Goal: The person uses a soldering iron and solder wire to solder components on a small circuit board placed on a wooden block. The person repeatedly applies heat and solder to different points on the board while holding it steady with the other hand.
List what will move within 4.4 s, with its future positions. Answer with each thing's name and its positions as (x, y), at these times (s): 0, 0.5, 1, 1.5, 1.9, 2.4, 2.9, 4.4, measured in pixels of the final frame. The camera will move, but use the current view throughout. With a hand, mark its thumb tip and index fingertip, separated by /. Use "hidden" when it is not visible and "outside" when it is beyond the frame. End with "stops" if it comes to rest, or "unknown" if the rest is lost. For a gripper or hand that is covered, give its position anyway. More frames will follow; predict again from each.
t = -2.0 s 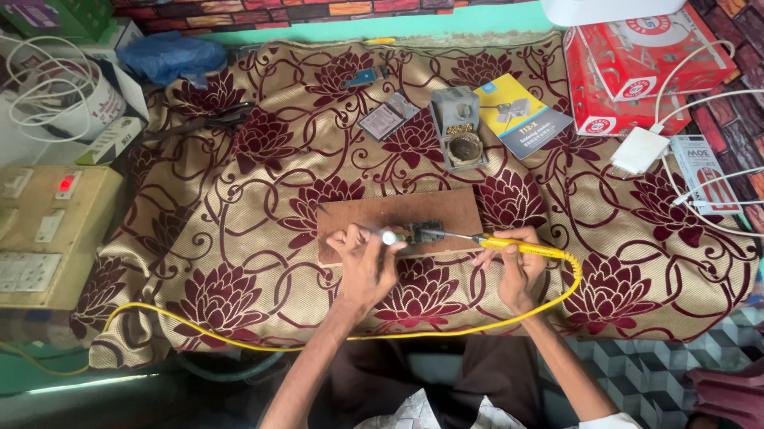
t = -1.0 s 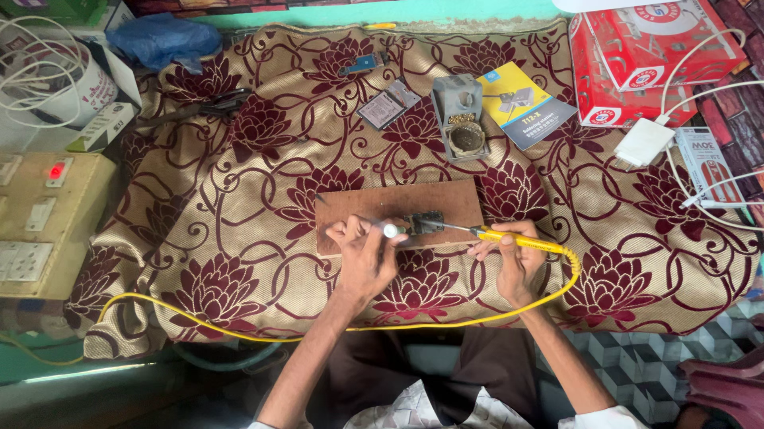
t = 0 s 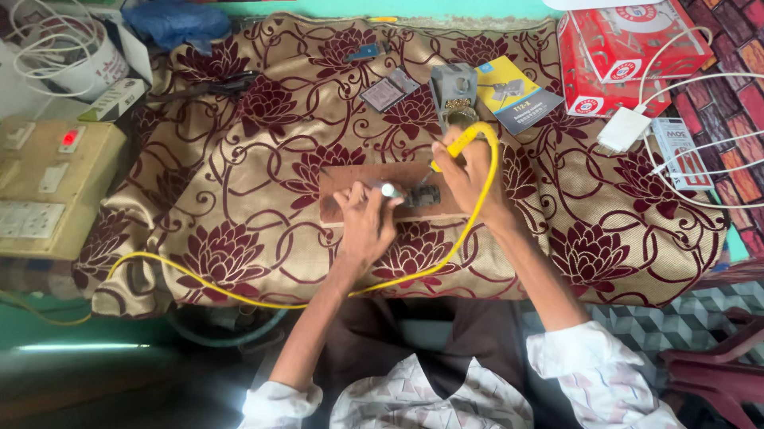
yellow soldering iron: (449, 153) (498, 179) (516, 211) (505, 221) (502, 221) (529, 163) (498, 149) (510, 209)
right hand: (435, 148)/(445, 160) (507, 164)/(491, 168) (538, 202)/(512, 199) (519, 214)/(506, 207) (511, 213)/(504, 212) (539, 148)/(532, 145) (495, 141)/(495, 127) (538, 194)/(511, 198)

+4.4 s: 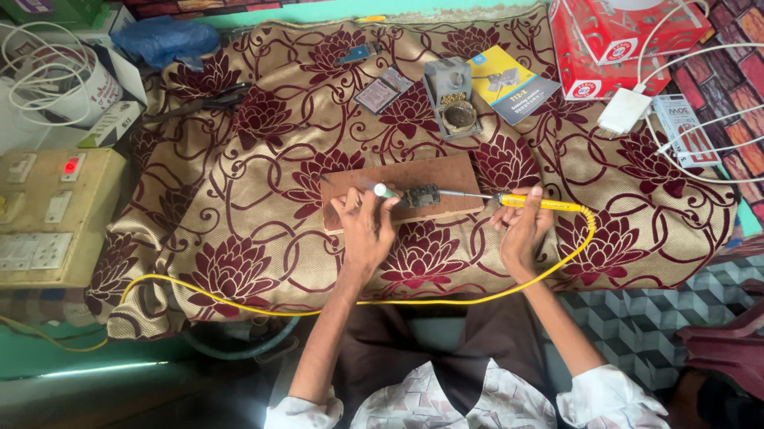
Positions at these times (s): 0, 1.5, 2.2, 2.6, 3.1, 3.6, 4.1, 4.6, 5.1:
yellow soldering iron: (514, 200) (510, 196) (479, 157) (473, 158) (473, 153) (492, 155) (527, 140) (493, 146) (529, 196)
green screwdriver with white cap: (388, 193) (383, 191) (379, 187) (382, 188) (384, 189) (384, 190) (377, 191) (370, 200) (376, 202)
left hand: (389, 203)/(390, 200) (385, 200)/(386, 196) (382, 196)/(382, 193) (384, 195)/(381, 193) (386, 198)/(388, 194) (386, 195)/(385, 196) (378, 199)/(376, 196) (372, 209)/(376, 208) (378, 211)/(381, 204)
right hand: (541, 183)/(515, 189) (522, 179)/(506, 190) (475, 140)/(482, 161) (466, 140)/(480, 158) (466, 139)/(473, 154) (490, 143)/(487, 150) (537, 136)/(532, 124) (492, 148)/(490, 135) (557, 189)/(533, 186)

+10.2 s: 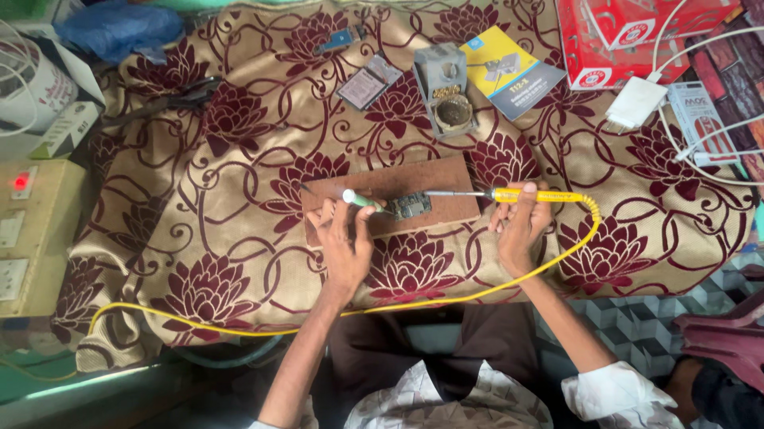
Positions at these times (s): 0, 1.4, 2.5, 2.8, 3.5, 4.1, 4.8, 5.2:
yellow soldering iron: (510, 194) (506, 196) (531, 183) (541, 131) (484, 142) (516, 158) (511, 190) (509, 191)
left hand: (365, 210)/(368, 207) (362, 209)/(375, 205) (362, 208)/(370, 205) (361, 206)/(353, 197) (357, 212)/(359, 208) (361, 204)/(366, 202) (363, 201)/(362, 194) (363, 202)/(368, 202)
right hand: (531, 186)/(512, 189) (530, 185)/(513, 191) (557, 180)/(533, 174) (557, 124)/(546, 118) (484, 142)/(480, 128) (515, 161)/(522, 145) (534, 173)/(517, 178) (527, 178)/(510, 183)

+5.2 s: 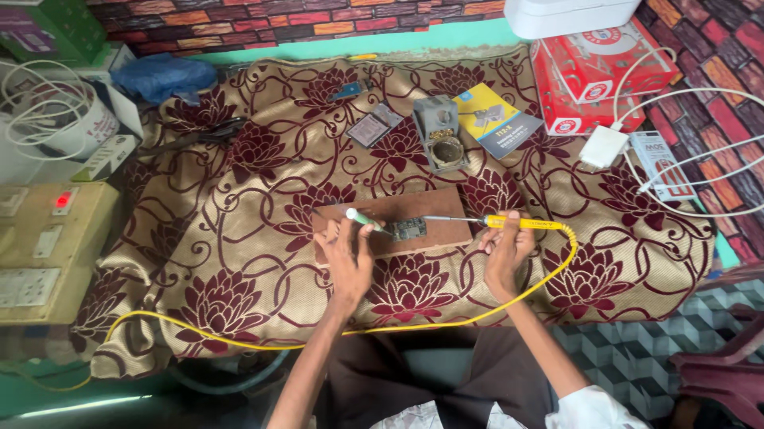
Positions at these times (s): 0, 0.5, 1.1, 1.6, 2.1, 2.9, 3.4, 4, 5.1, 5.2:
yellow soldering iron: (499, 222) (496, 222) (497, 224) (499, 223) (497, 223) (496, 223) (497, 224) (495, 225) (482, 175) (483, 171)
right hand: (515, 210)/(499, 214) (510, 213)/(494, 216) (512, 212)/(498, 217) (514, 213)/(500, 217) (510, 212)/(496, 217) (508, 213)/(495, 218) (510, 211)/(494, 216) (509, 215)/(496, 222) (481, 176)/(479, 163) (483, 173)/(479, 161)

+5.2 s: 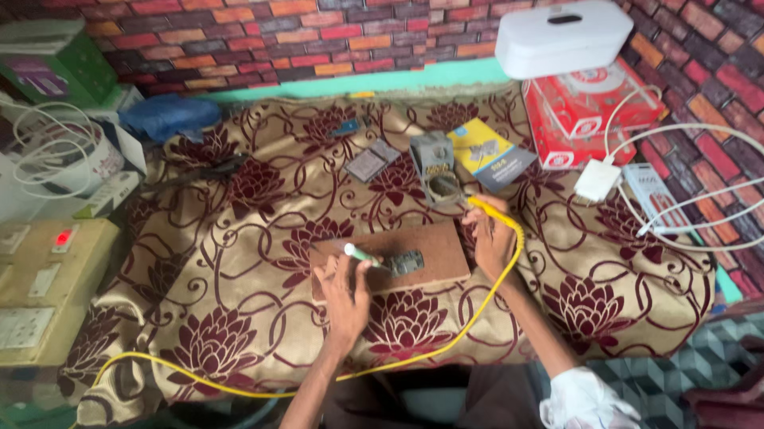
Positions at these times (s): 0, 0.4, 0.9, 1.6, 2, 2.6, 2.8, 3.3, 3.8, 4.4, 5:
yellow soldering iron: (480, 204) (508, 247) (496, 251) (494, 253) (495, 253) (493, 251) (491, 251) (492, 254) stops
right hand: (480, 206)/(476, 193) (531, 237)/(509, 238) (515, 241)/(496, 244) (513, 241)/(493, 245) (512, 244)/(494, 245) (509, 242)/(491, 245) (507, 240)/(491, 246) (508, 242)/(492, 249) stops

